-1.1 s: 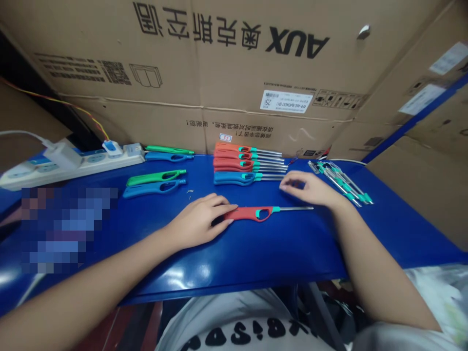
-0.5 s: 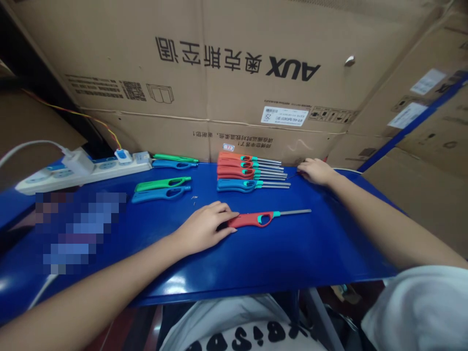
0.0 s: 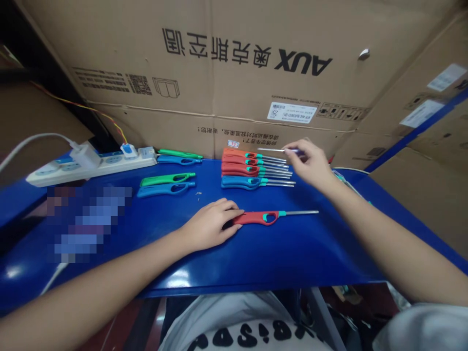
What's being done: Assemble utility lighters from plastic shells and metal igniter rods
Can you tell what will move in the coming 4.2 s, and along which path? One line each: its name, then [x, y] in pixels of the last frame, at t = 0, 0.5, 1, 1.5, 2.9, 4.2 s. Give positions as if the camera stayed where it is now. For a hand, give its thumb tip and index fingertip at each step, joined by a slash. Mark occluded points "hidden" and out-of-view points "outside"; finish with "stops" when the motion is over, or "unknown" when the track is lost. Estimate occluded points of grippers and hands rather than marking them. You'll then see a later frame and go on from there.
purple-handled screwdriver: [285, 150] [221, 191] [243, 181] [261, 190] [262, 192] [254, 198]
tiny metal screw: [198, 200] [198, 200] [216, 195] hidden hidden hidden
left hand: [240, 225]/[246, 214] [238, 228]/[249, 220] [241, 229]/[251, 219] [238, 209]/[240, 200] [239, 212]/[241, 212] [246, 225]/[247, 225]
right hand: [286, 152]/[283, 152] [218, 192]/[213, 192] [247, 172]/[244, 179] [265, 179]/[263, 186] [265, 180]/[264, 189] [244, 200]/[245, 183]

